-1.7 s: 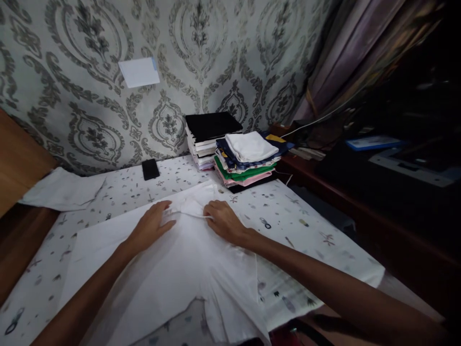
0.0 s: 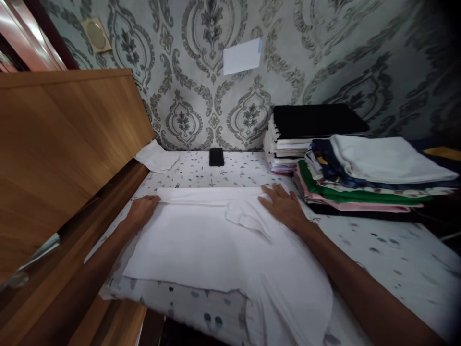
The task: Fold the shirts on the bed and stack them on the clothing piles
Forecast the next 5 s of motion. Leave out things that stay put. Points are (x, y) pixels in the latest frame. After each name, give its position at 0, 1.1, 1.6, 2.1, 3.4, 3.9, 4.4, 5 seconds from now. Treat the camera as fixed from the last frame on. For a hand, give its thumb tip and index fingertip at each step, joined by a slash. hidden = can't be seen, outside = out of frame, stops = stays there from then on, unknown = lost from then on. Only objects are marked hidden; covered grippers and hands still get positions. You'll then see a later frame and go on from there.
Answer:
white T-shirt: (220, 245) (219, 246) (218, 246) (217, 248) (209, 218) (216, 219) (222, 219) (230, 221)
left hand: (154, 203)/(161, 202) (230, 208)/(232, 195) (229, 224)/(231, 206) (176, 273)/(188, 248) unknown
right hand: (261, 198)/(264, 188) (251, 211)/(249, 202) (268, 227)/(269, 210) outside/(306, 327) (318, 233)/(309, 229) (319, 260)/(312, 232) (327, 253)/(316, 233) (328, 255)/(318, 230)

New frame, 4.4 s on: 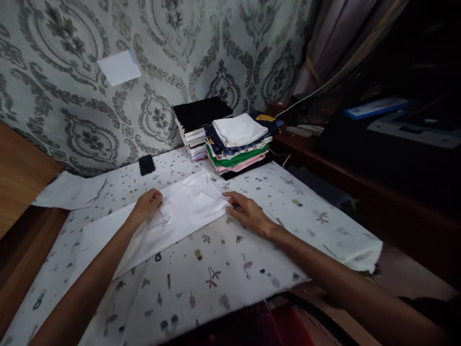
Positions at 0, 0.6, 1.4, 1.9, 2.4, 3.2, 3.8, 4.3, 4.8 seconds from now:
white T-shirt: (155, 223) (163, 221) (156, 221) (151, 226) (152, 221) (141, 225) (156, 224) stops
left hand: (163, 196)/(162, 198) (177, 186)/(174, 189) (175, 187)/(173, 191) (169, 200)/(169, 194) (192, 201)/(192, 195) (194, 204)/(194, 193) (133, 224)/(131, 211) (85, 263)/(83, 265) (76, 268)/(77, 261)
right hand: (229, 207)/(221, 197) (233, 208)/(224, 194) (222, 205)/(216, 203) (180, 212)/(180, 199) (227, 196)/(229, 202) (198, 201)/(192, 198) (173, 204)/(171, 194) stops

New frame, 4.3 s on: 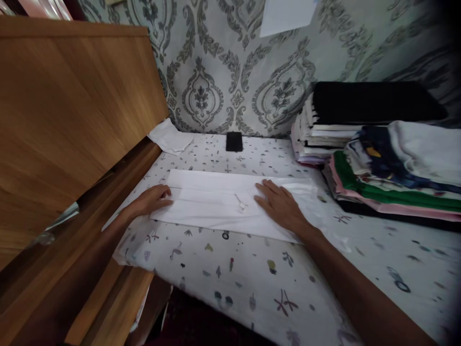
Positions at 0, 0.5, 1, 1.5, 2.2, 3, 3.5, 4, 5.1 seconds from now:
left hand: (171, 199)/(168, 199) (168, 200)/(165, 193) (166, 197)/(164, 193) (158, 182)/(161, 180) (163, 183)/(164, 186) (167, 192)/(166, 195) (164, 191)/(166, 189) (182, 199)/(184, 187) (181, 198)/(182, 187)
right hand: (257, 196)/(255, 185) (257, 196)/(256, 186) (257, 196)/(256, 185) (257, 196)/(256, 185) (259, 195)/(258, 184) (259, 196)/(257, 186) (267, 192)/(266, 182) (280, 191)/(280, 192) (239, 204)/(238, 205)

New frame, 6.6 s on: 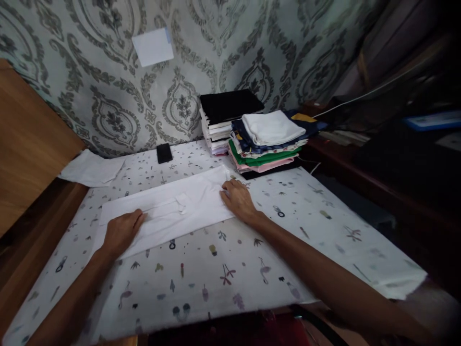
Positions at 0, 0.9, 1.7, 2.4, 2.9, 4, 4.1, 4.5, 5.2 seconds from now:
white T-shirt: (175, 207) (171, 212) (176, 209) (173, 209) (179, 208) (182, 205) (183, 206) (191, 203) (191, 202)
left hand: (144, 216)/(141, 221) (194, 184)/(192, 184) (173, 197)/(174, 189) (92, 233)/(97, 228) (104, 211)/(99, 214) (131, 184)/(128, 181) (145, 182)/(143, 178) (170, 182)/(167, 184) (166, 179)/(166, 181)
right hand: (222, 191)/(222, 190) (237, 197)/(238, 196) (193, 201)/(189, 191) (164, 232)/(157, 227) (91, 278)/(100, 262) (132, 241)/(135, 236) (143, 237)/(148, 232) (165, 234)/(165, 228) (173, 222)/(167, 216)

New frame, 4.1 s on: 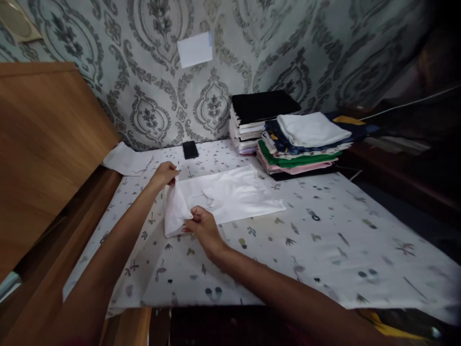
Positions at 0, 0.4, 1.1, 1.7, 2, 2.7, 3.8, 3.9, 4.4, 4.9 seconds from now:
left hand: (178, 174)/(176, 170) (199, 177)/(196, 178) (196, 174)/(195, 175) (195, 173)/(193, 179) (185, 176)/(186, 180) (181, 178)/(179, 183) (177, 232)/(171, 235) (177, 230)/(171, 235) (174, 235)/(171, 239) (171, 238)/(170, 246)
right hand: (183, 221)/(187, 219) (201, 223)/(201, 217) (207, 212)/(200, 207) (215, 213)/(210, 200) (205, 181)/(203, 177) (201, 178)/(200, 178) (174, 185)/(171, 184) (175, 185)/(171, 183) (168, 205)/(166, 196) (167, 205)/(166, 195)

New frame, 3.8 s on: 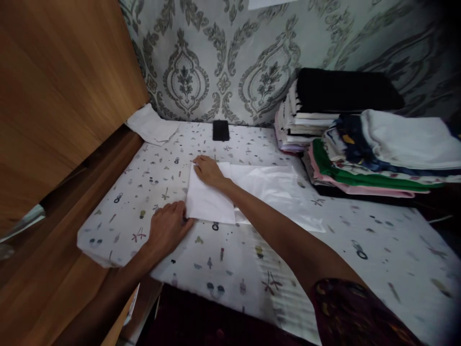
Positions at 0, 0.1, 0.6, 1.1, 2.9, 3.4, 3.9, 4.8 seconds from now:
white T-shirt: (245, 194) (246, 194) (249, 194) (248, 195) (292, 200) (285, 193) (290, 198) (284, 198)
left hand: (190, 215)/(183, 217) (190, 214)/(183, 217) (187, 218)/(183, 220) (183, 220)/(180, 228) (311, 169)/(294, 170) (317, 187)/(306, 173) (320, 189)/(311, 179) (260, 172)/(259, 174)
right hand: (196, 165)/(193, 162) (197, 164)/(193, 161) (185, 184)/(185, 174) (185, 184)/(185, 173) unknown

